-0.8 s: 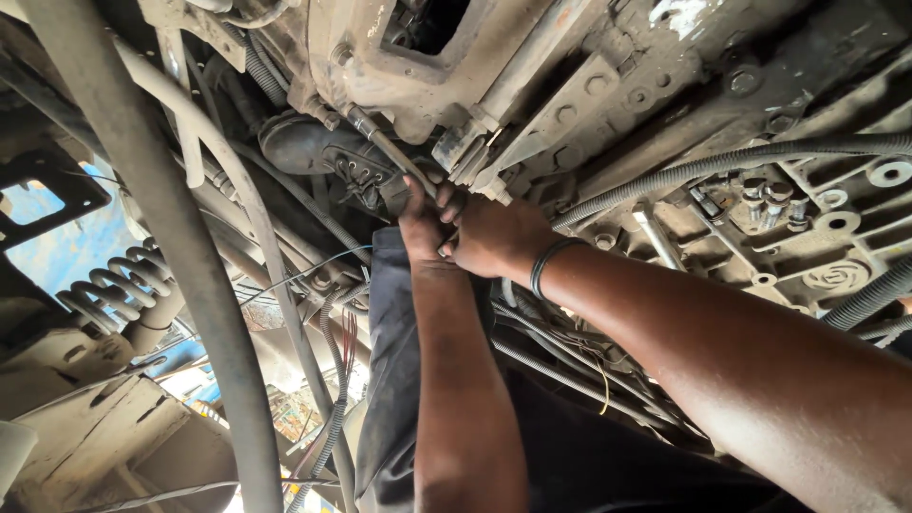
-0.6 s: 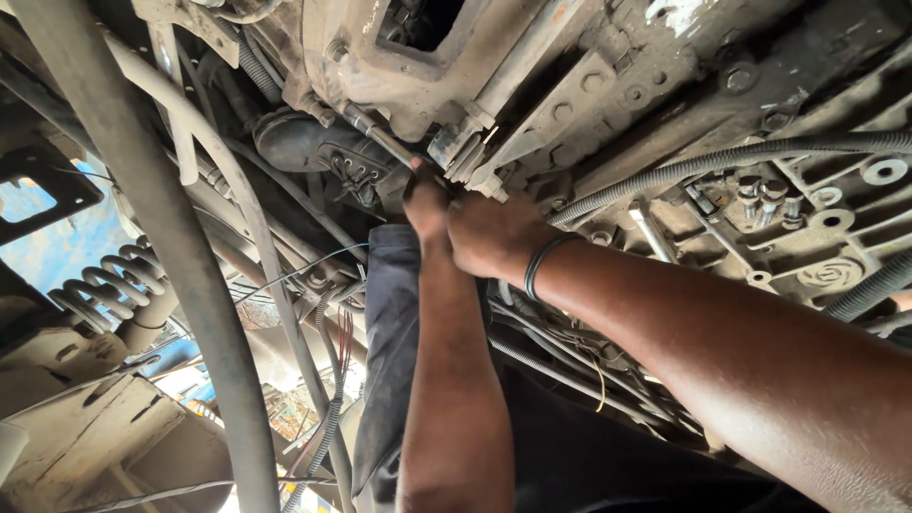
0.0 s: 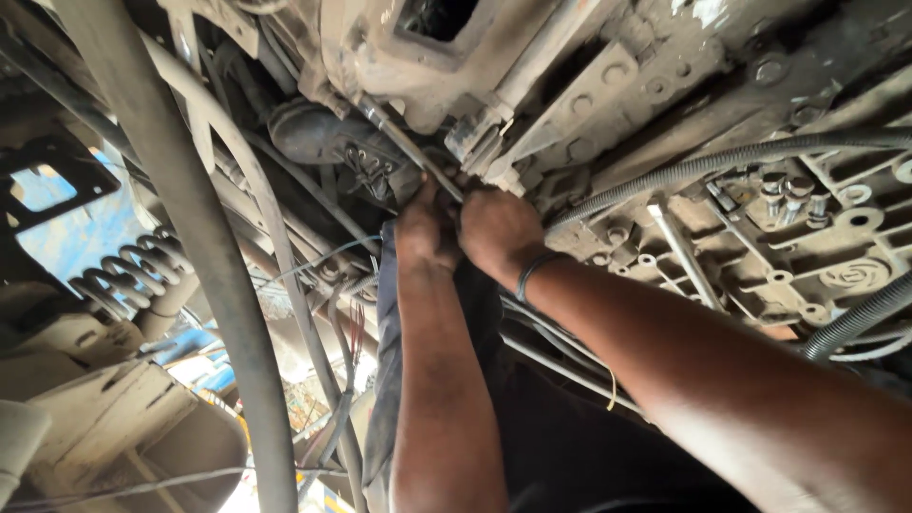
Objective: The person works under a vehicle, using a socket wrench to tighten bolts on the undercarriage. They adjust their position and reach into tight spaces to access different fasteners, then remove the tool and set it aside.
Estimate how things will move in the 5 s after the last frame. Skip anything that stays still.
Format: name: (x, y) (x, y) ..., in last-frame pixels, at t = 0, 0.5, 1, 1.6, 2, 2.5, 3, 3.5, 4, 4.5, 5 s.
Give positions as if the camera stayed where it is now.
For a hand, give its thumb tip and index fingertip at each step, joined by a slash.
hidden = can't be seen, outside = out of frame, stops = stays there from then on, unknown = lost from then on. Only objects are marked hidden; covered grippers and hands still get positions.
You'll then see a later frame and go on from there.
metal socket wrench with extension: (418, 157) (411, 164) (387, 183) (364, 227) (391, 229) (412, 201) (406, 156) (433, 141) (424, 159) (407, 154) (480, 283)
left hand: (429, 176)/(446, 174) (443, 191)/(441, 195) (430, 192)/(431, 181) (414, 253)/(426, 245) (456, 241)/(462, 227) (471, 207)/(484, 195) (469, 182)/(481, 170) (488, 183)/(489, 190) (445, 156)/(452, 166) (455, 159)/(406, 182) (529, 314)/(524, 296)
right hand: (465, 219)/(477, 219) (474, 226)/(481, 229) (458, 246)/(462, 244) (443, 328)/(443, 312) (492, 321)/(492, 294) (501, 317)/(519, 296) (496, 269)/(509, 268) (522, 232)/(534, 218) (497, 258)/(506, 243) (458, 234)/(468, 239) (553, 389)/(573, 348)

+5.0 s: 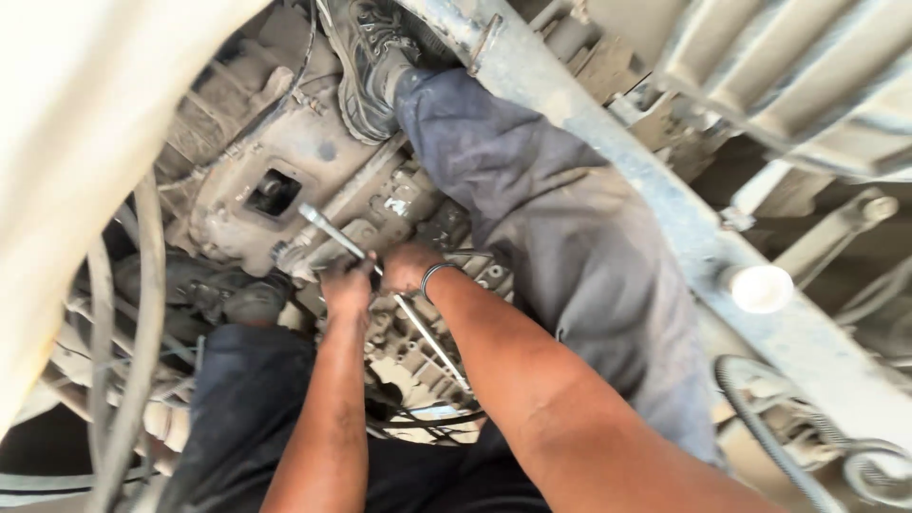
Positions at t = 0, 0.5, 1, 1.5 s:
metal socket wrench with extension: (345, 242) (385, 291) (386, 283) (387, 281)
left hand: (371, 258)/(367, 258) (372, 346)/(375, 339) (365, 365)/(360, 363) (365, 373)/(359, 361)
right hand: (388, 295)/(395, 282) (410, 314)/(418, 304) (416, 307)/(426, 294) (415, 304)/(427, 292)

